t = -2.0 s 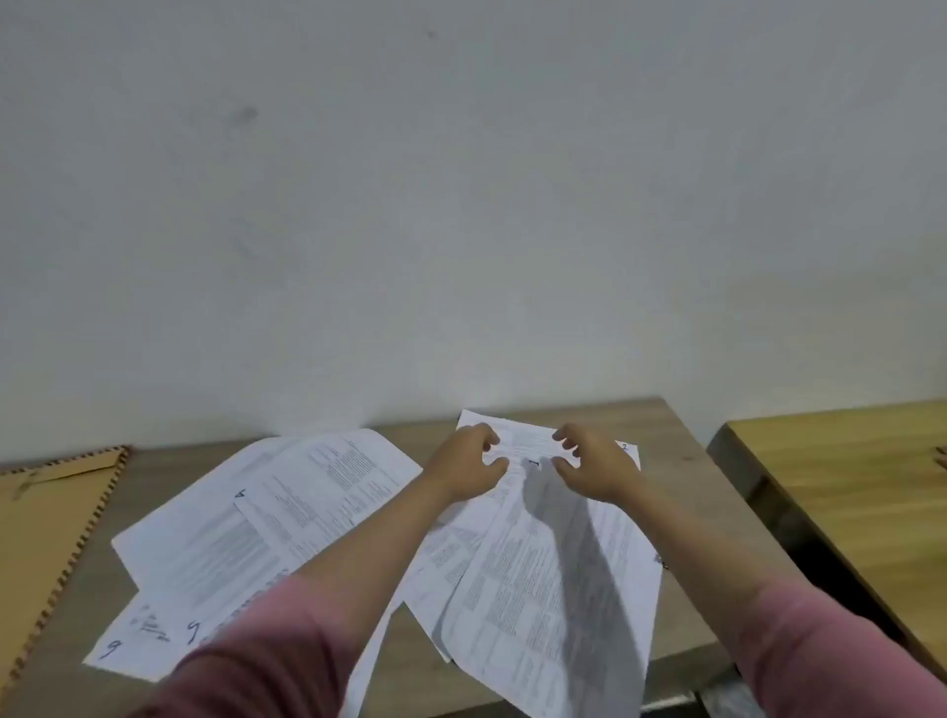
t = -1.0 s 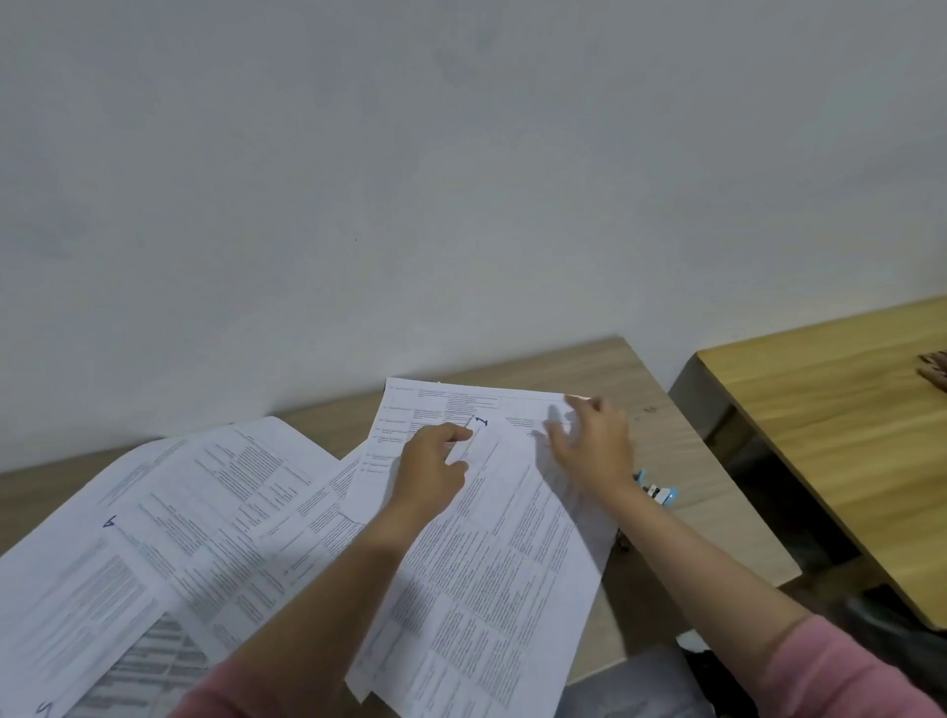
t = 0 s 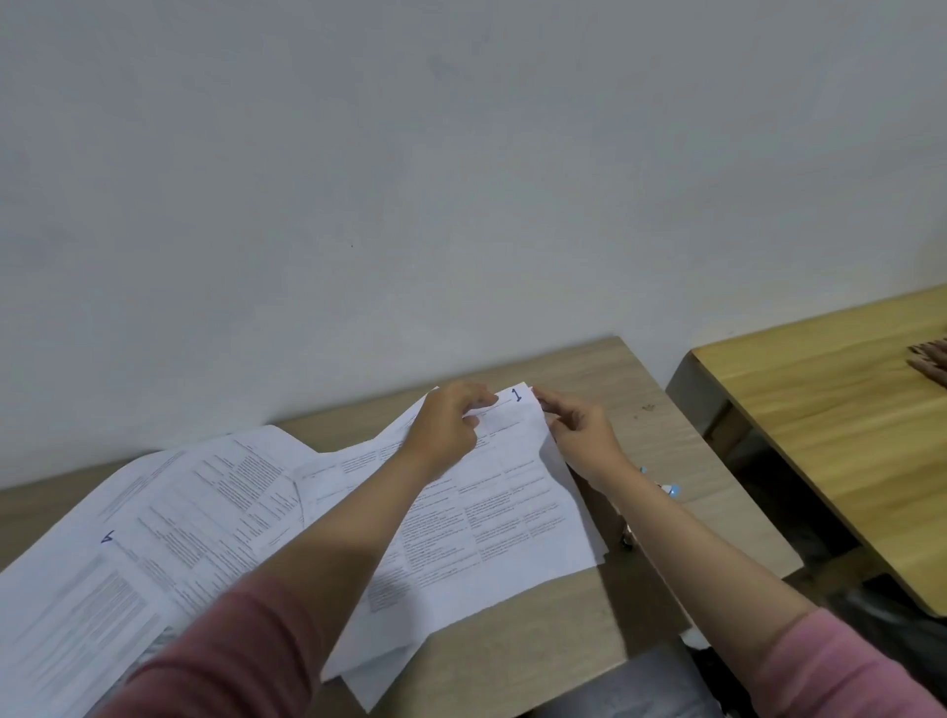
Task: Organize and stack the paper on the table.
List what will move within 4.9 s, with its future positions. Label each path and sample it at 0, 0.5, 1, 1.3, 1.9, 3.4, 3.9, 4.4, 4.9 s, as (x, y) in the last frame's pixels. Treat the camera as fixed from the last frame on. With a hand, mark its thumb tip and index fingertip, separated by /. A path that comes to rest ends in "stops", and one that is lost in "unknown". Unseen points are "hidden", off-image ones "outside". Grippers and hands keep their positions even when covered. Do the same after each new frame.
printed sheet numbered 1: (444, 526) (449, 539) (443, 538) (406, 569) (375, 565) (397, 592) (304, 658) outside outside
printed sheet numbered 3: (348, 540) (348, 540) (348, 540) (348, 540) (391, 542) hidden hidden hidden hidden
printed sheet numbered 4: (229, 533) (229, 533) (229, 533) (229, 533) (229, 533) (229, 533) (229, 533) (271, 527) (270, 582)
left hand: (462, 422)/(490, 401) (480, 431)/(499, 417) (466, 418)/(487, 414) (424, 432)/(436, 420) (375, 444)/(394, 424) (396, 450)/(410, 430) (251, 514)/(256, 480) (53, 652)/(47, 623) (61, 638)/(56, 607)
right hand: (547, 423)/(532, 395) (537, 442)/(528, 408) (531, 438)/(529, 411) (486, 445)/(478, 416) (452, 427)/(448, 401) (451, 443)/(445, 414) (303, 470)/(285, 443) (133, 540)/(103, 529) (138, 504)/(110, 498)

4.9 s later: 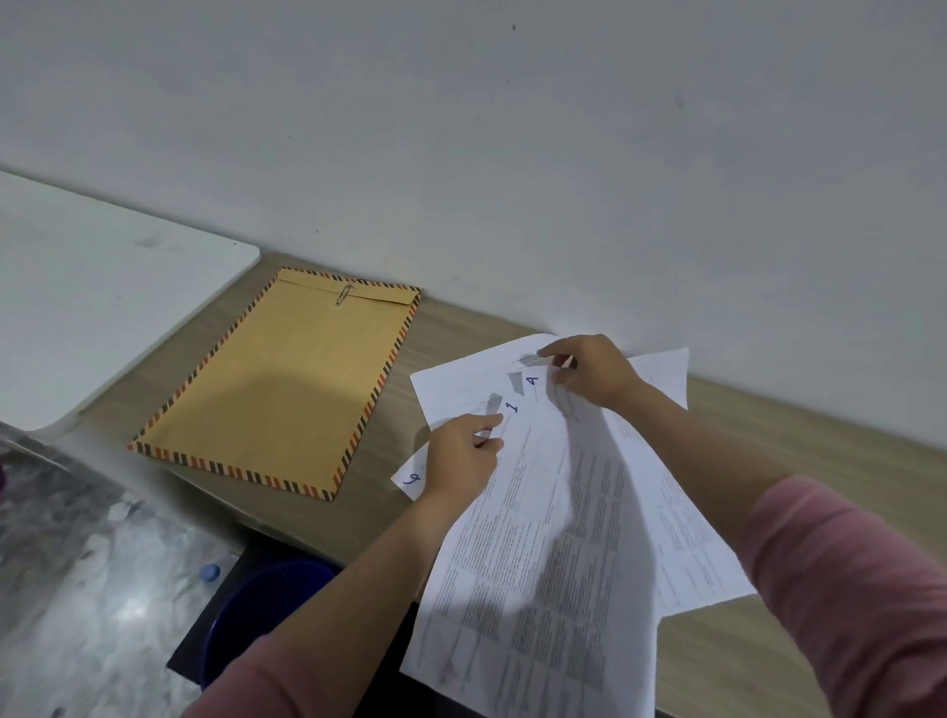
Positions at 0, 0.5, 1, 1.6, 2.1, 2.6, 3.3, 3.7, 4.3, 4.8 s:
printed sheet numbered 1: (536, 563) (569, 532) (652, 505) (713, 557) (710, 566) (677, 599) (570, 622) (456, 648) (431, 639) (501, 561)
printed sheet numbered 4: (614, 496) (623, 493) (684, 496) hidden hidden hidden hidden hidden hidden hidden
printed sheet numbered 5: (503, 403) (503, 403) (503, 403) (503, 403) (503, 403) (503, 403) (503, 403) (549, 404) (577, 517) (603, 536)
left hand: (498, 441)/(496, 416) (545, 399)/(547, 374) (638, 361)/(651, 335) (719, 400)/(746, 385) (733, 421)/(761, 391) (679, 461)/(703, 429) (521, 485)/(523, 441) (395, 518)/(401, 470) (384, 516)/(403, 468) (445, 442)/(454, 396)
right hand: (561, 374)/(541, 357) (600, 355)/(603, 342) (734, 332)/(730, 318) (801, 402)/(808, 373) (818, 432)/(823, 385) (757, 483)/(749, 431) (582, 466)/(566, 428) (490, 453)/(435, 435) (473, 428)/(471, 404) (530, 383)/(525, 374)

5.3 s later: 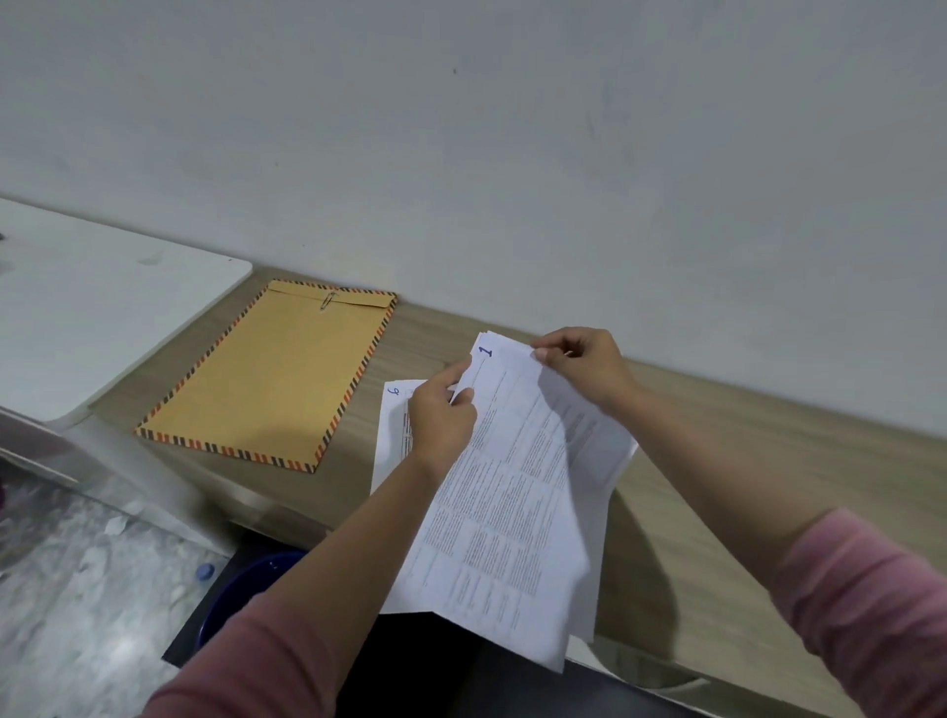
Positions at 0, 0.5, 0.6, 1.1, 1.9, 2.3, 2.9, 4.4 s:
printed sheet numbered 1: (511, 496) (541, 515) (546, 522) (554, 534) (492, 583) (432, 568) (426, 559) (452, 522)
printed sheet numbered 6: (444, 496) (444, 496) (444, 496) (444, 496) (455, 508) (441, 522) (443, 524) hidden
left hand: (463, 395)/(464, 357) (503, 419)/(502, 379) (505, 424)/(510, 383) (524, 411)/(534, 386) (405, 470)/(403, 449) (379, 463)/(383, 433) (392, 445)/(397, 421) (458, 415)/(479, 388)
right hand: (533, 354)/(533, 349) (566, 391)/(558, 370) (572, 393)/(559, 367) (568, 399)/(565, 368) (434, 414)/(423, 398) (438, 427)/(430, 400) (466, 432)/(468, 408) (508, 418)/(500, 381)

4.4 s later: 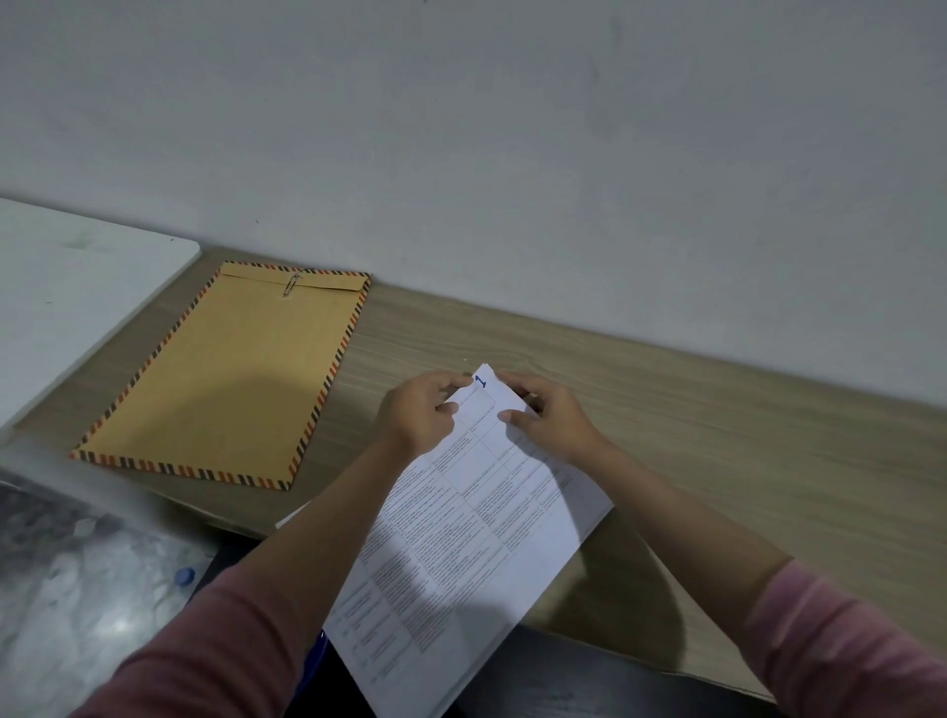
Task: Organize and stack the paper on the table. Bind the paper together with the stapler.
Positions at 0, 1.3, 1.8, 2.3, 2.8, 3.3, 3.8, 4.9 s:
printed sheet numbered 1: (447, 533) (483, 512) (602, 568) (697, 594) (724, 588) (760, 595) (762, 582) (739, 567)
small blue and silver stapler: outside outside outside outside outside outside (944, 560) (934, 564)
left hand: (447, 412)/(469, 382) (452, 394)/(465, 355) (577, 431)/(604, 389) (717, 478)/(779, 474) (778, 496)/(805, 491) (823, 505)/(843, 507) (833, 507)/(852, 511) (810, 501)/(850, 511)
right hand: (503, 416)/(492, 375) (601, 427)/(619, 395) (713, 482)/(728, 443) outside outside (903, 538)/(886, 512) (885, 532)/(863, 536) (892, 545)/(865, 544)

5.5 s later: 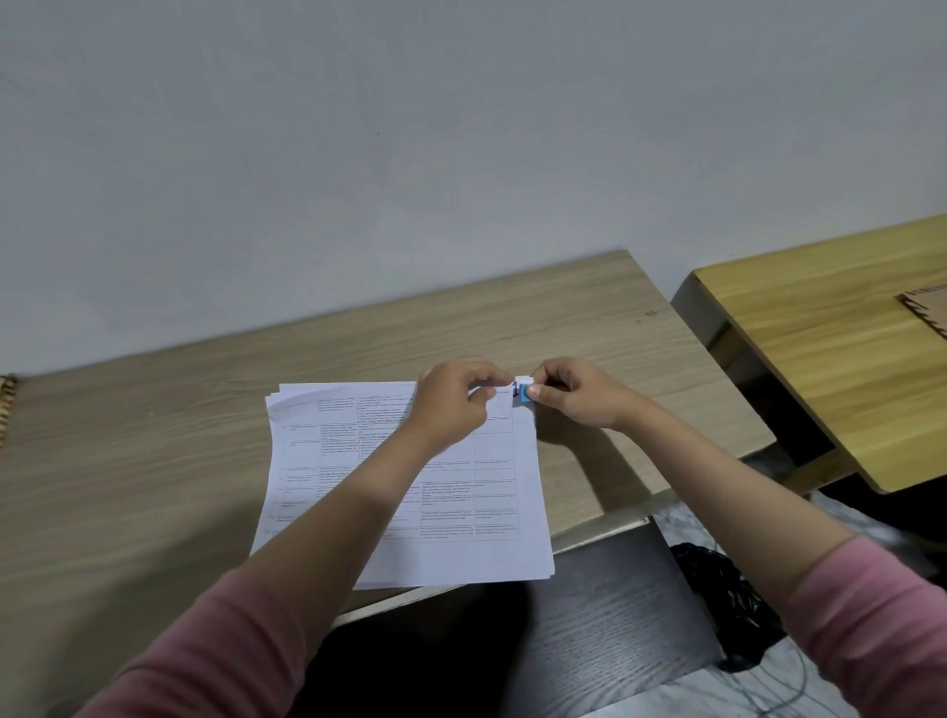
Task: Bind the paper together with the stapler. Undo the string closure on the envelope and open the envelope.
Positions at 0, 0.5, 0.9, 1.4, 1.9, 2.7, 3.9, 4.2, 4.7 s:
printed sheet numbered 1: (404, 481) (400, 500) (396, 500) (401, 492) (376, 481) (84, 506) stops
small blue and silver stapler: (540, 392) (542, 396) (565, 386) (583, 384) stops
brown string-tie envelope with striped border: (6, 403) (6, 403) (6, 403) (6, 403) (6, 403) outside (11, 587) (4, 580) outside
left hand: (488, 390)/(510, 382) (476, 393)/(497, 385) (461, 391)/(482, 380) (460, 388)/(481, 374) (407, 431)/(414, 399) outside (82, 532)/(63, 471) stops
right hand: (526, 389)/(532, 398) (525, 398)/(526, 392) (551, 393)/(557, 370) (530, 401)/(535, 370) (485, 434)/(486, 409) outside (138, 406)/(148, 404) (140, 392)/(157, 393) (156, 382)/(154, 390)

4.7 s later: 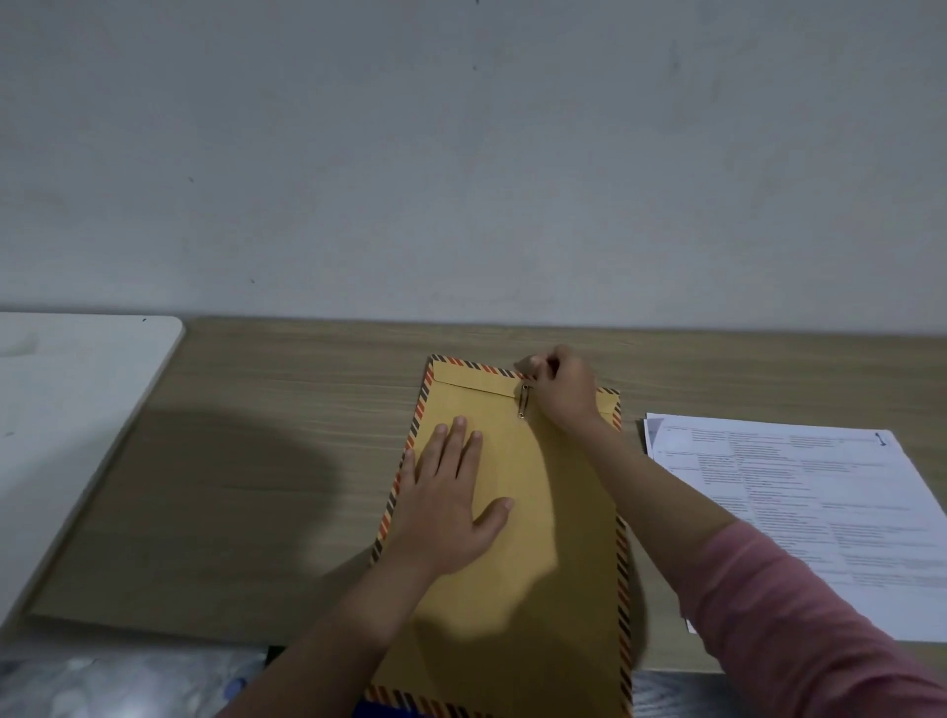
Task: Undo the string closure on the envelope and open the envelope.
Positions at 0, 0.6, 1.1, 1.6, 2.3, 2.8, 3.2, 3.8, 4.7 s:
brown string-tie envelope with striped border: (509, 533) (507, 535) (509, 536) (516, 546) (525, 569) (523, 567) (521, 567) (522, 579) (413, 557)
left hand: (509, 494)/(475, 426) (509, 493)/(475, 426) (523, 496)/(463, 398) (527, 513)/(468, 402) (511, 490)/(481, 402) (511, 491)/(487, 404) (512, 492)/(486, 409) (512, 494)/(487, 404) (461, 472)/(482, 422)
right hand: (541, 361)/(535, 368) (524, 371)/(514, 375) (505, 381)/(499, 387) (586, 410)/(581, 414) (574, 406)/(564, 402) (550, 392)/(549, 382) (494, 370)/(495, 373) (642, 451)/(641, 465) (555, 484)/(565, 451)

